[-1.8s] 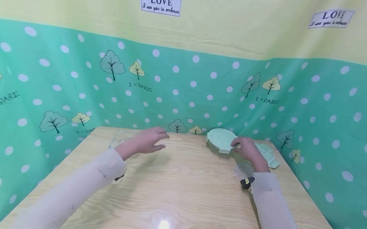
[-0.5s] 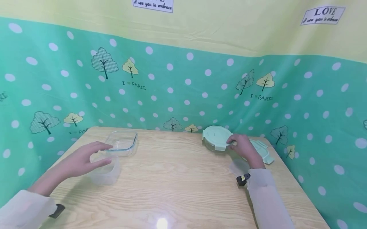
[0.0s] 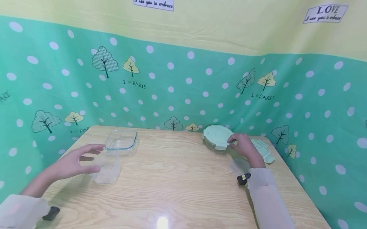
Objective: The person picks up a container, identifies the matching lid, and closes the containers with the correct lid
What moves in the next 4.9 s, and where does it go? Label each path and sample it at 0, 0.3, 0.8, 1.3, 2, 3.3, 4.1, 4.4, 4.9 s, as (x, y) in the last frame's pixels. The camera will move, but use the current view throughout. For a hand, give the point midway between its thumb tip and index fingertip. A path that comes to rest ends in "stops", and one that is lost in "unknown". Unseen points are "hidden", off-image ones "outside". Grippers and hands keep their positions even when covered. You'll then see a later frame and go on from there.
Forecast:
small translucent plastic container: (106, 169) (105, 168) (105, 169) (107, 163) (127, 150) (185, 150) (188, 152) stops
left hand: (98, 158) (95, 161) (97, 168) (100, 161) (123, 150) (180, 150) (182, 152) (182, 154) (181, 156)

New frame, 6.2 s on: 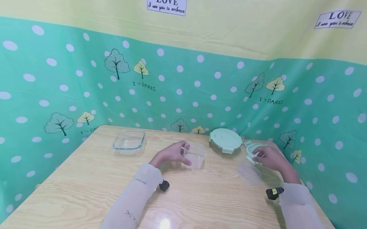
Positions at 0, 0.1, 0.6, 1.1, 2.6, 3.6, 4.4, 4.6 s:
small translucent plastic lid: (249, 173) (249, 173) (249, 173) (248, 172) (219, 135) (196, 131) (195, 134) (195, 135)
left hand: (188, 158) (188, 158) (188, 158) (188, 158) (188, 152) (187, 129) (186, 131) (186, 132)
right hand: (252, 158) (254, 161) (255, 169) (256, 170) (230, 133) (206, 134) stops

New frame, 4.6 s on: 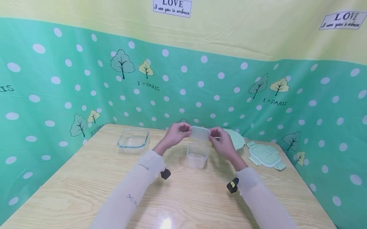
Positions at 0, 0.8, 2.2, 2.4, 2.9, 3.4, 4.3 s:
small translucent plastic lid: (200, 134) (198, 143) (198, 149) (198, 148) (198, 149) (198, 149) (201, 143)
left hand: (190, 132) (187, 145) (185, 152) (186, 152) (185, 152) (190, 157) (193, 152)
right hand: (208, 135) (207, 147) (206, 154) (206, 154) (207, 155) (204, 157) (203, 153)

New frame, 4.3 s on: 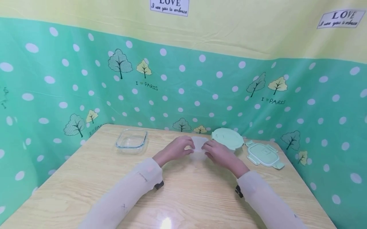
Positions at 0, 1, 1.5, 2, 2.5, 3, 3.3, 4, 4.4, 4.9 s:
small translucent plastic container: (198, 151) (202, 141) stops
small translucent plastic lid: (199, 142) (203, 132) stops
square glass container with blue-tinted rim: (131, 141) (131, 141) (131, 141) (131, 141) (131, 141) (131, 141) (132, 142) (133, 142) (137, 145) (143, 149)
left hand: (192, 152) (197, 140) (193, 137) (172, 132) (148, 131) (126, 131) (120, 131) (119, 135) (123, 137) (129, 141)
right hand: (202, 153) (206, 141) stops

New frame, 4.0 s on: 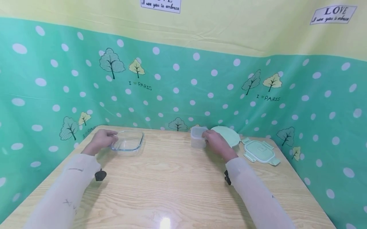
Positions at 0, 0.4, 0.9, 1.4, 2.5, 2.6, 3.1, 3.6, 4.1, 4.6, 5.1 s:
square glass container with blue-tinted rim: (128, 143) (131, 146) (138, 150) (143, 152) (165, 157) (167, 157) (174, 159) (180, 162) (185, 162) stops
left hand: (113, 136) (117, 138) (124, 142) (129, 145) (150, 150) (152, 150) (159, 153) (166, 155) (170, 155) stops
right hand: (202, 140) (202, 140) (203, 140) (203, 140) (202, 140) (202, 140) (214, 139) (239, 139) (265, 144) (276, 154) (277, 161)

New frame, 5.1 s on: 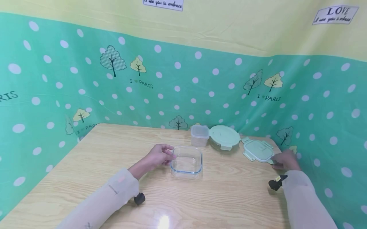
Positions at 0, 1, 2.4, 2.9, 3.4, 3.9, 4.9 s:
square mint-green lid with locking flaps: (259, 150) (264, 140) (222, 126) (205, 126) (194, 126) (192, 127) (190, 132)
left hand: (172, 154) (172, 154) (172, 145) (176, 132) (175, 124) (173, 125) (169, 135)
right hand: (276, 160) (277, 146) (238, 126) (222, 125) (211, 124) (210, 127) (210, 138)

